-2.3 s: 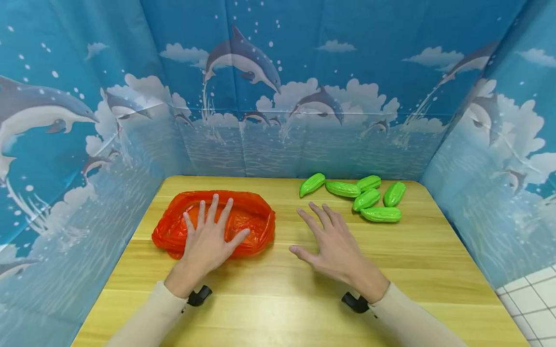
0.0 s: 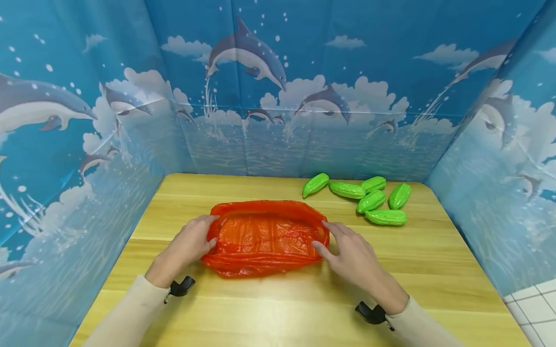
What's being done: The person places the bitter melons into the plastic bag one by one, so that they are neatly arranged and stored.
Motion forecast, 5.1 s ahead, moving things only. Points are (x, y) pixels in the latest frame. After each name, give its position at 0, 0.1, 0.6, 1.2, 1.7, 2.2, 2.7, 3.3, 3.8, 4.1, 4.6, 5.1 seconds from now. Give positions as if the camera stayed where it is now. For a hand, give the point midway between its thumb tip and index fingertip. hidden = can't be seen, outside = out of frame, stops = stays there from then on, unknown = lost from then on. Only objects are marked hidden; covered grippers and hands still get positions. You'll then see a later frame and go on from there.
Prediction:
red plastic bag: (266, 238) (267, 238) (272, 239) (277, 240) (294, 243) (297, 243) stops
green bitter melon: (387, 217) (387, 217) (387, 217) (387, 217) (384, 216) (385, 219) (389, 220) (388, 210) (377, 202) (368, 203) (347, 208) (328, 210)
left hand: (226, 228) (228, 227) (232, 230) (240, 231) (255, 233) (258, 237) (258, 237) (258, 232) stops
right hand: (326, 233) (329, 232) (344, 222) (382, 213) (395, 208) (391, 209) (395, 211) (396, 201) (385, 192) (375, 193) (353, 198) (334, 200)

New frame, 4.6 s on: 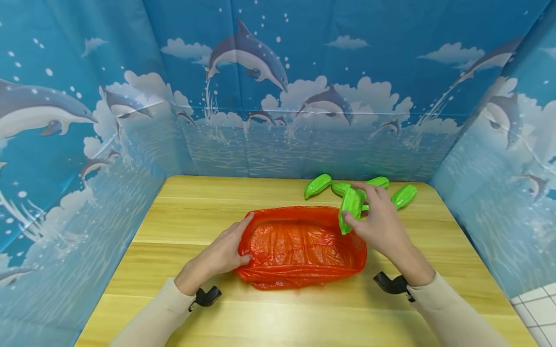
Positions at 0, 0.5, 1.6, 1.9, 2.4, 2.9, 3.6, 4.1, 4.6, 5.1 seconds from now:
green bitter melon: (350, 210) (331, 212) (290, 227) (282, 231) (272, 237) (261, 241) stops
left hand: (262, 235) (263, 235) (265, 236) (265, 238) (265, 239) (265, 240) (266, 241) (265, 243) stops
right hand: (356, 199) (337, 202) (294, 217) (285, 221) (276, 227) (275, 228) (281, 212) (301, 188) (322, 177) (324, 185)

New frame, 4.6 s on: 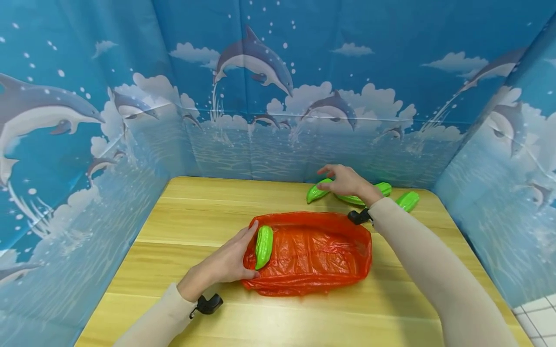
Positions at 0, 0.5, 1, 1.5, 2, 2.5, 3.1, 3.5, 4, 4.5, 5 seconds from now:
green bitter melon: (319, 191) (319, 191) (317, 196) (318, 197) (318, 196) (316, 190) (310, 186) (306, 191) (297, 210) (288, 236) (283, 250)
right hand: (325, 181) (327, 189) (322, 195) (321, 193) (322, 191) (319, 186) (313, 183) (309, 187) (299, 204) (290, 228) (288, 240)

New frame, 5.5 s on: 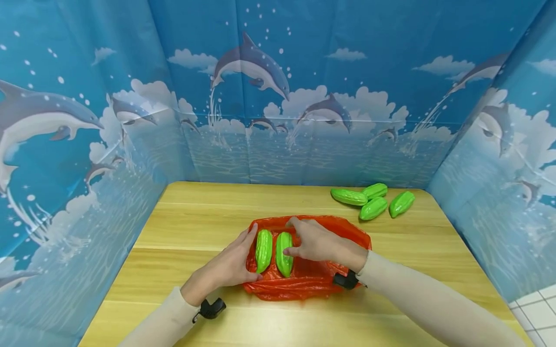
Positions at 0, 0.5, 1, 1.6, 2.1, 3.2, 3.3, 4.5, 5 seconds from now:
green bitter melon: (349, 197) (349, 197) (349, 197) hidden hidden (347, 196) (347, 195) (342, 184) (335, 189)
right hand: (293, 241) (301, 228) (311, 212) (323, 201) (331, 194) (356, 196) (356, 197) (349, 183) (342, 185)

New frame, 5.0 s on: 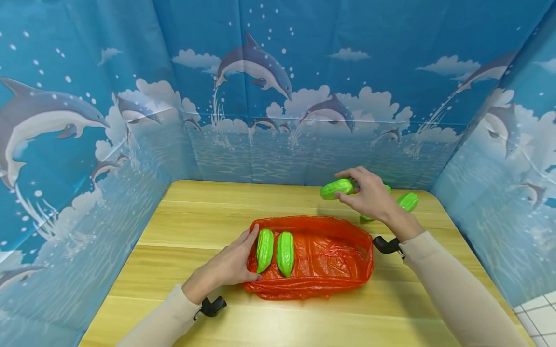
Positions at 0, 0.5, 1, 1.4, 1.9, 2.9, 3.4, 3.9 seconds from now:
green bitter melon: (337, 189) (332, 194) (328, 199) (325, 202) (320, 207) (313, 218) (310, 224) (308, 234)
right hand: (344, 185) (338, 190) (334, 194) (331, 197) (328, 201) (322, 211) (320, 216) (316, 223)

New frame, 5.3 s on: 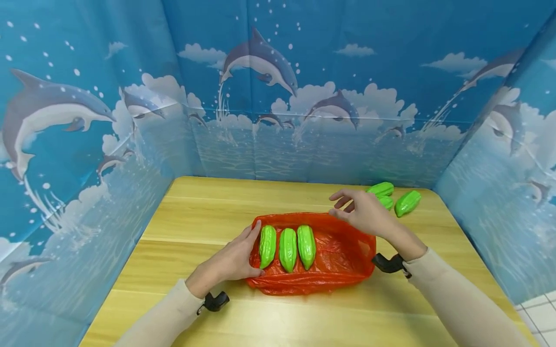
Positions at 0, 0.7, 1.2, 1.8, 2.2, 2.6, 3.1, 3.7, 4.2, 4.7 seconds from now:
green bitter melon: (383, 203) (383, 203) (383, 203) (376, 202) (376, 204) (377, 204) (378, 207) (378, 212) stops
right hand: (337, 208) (373, 189) (385, 192) (383, 198) (383, 200) stops

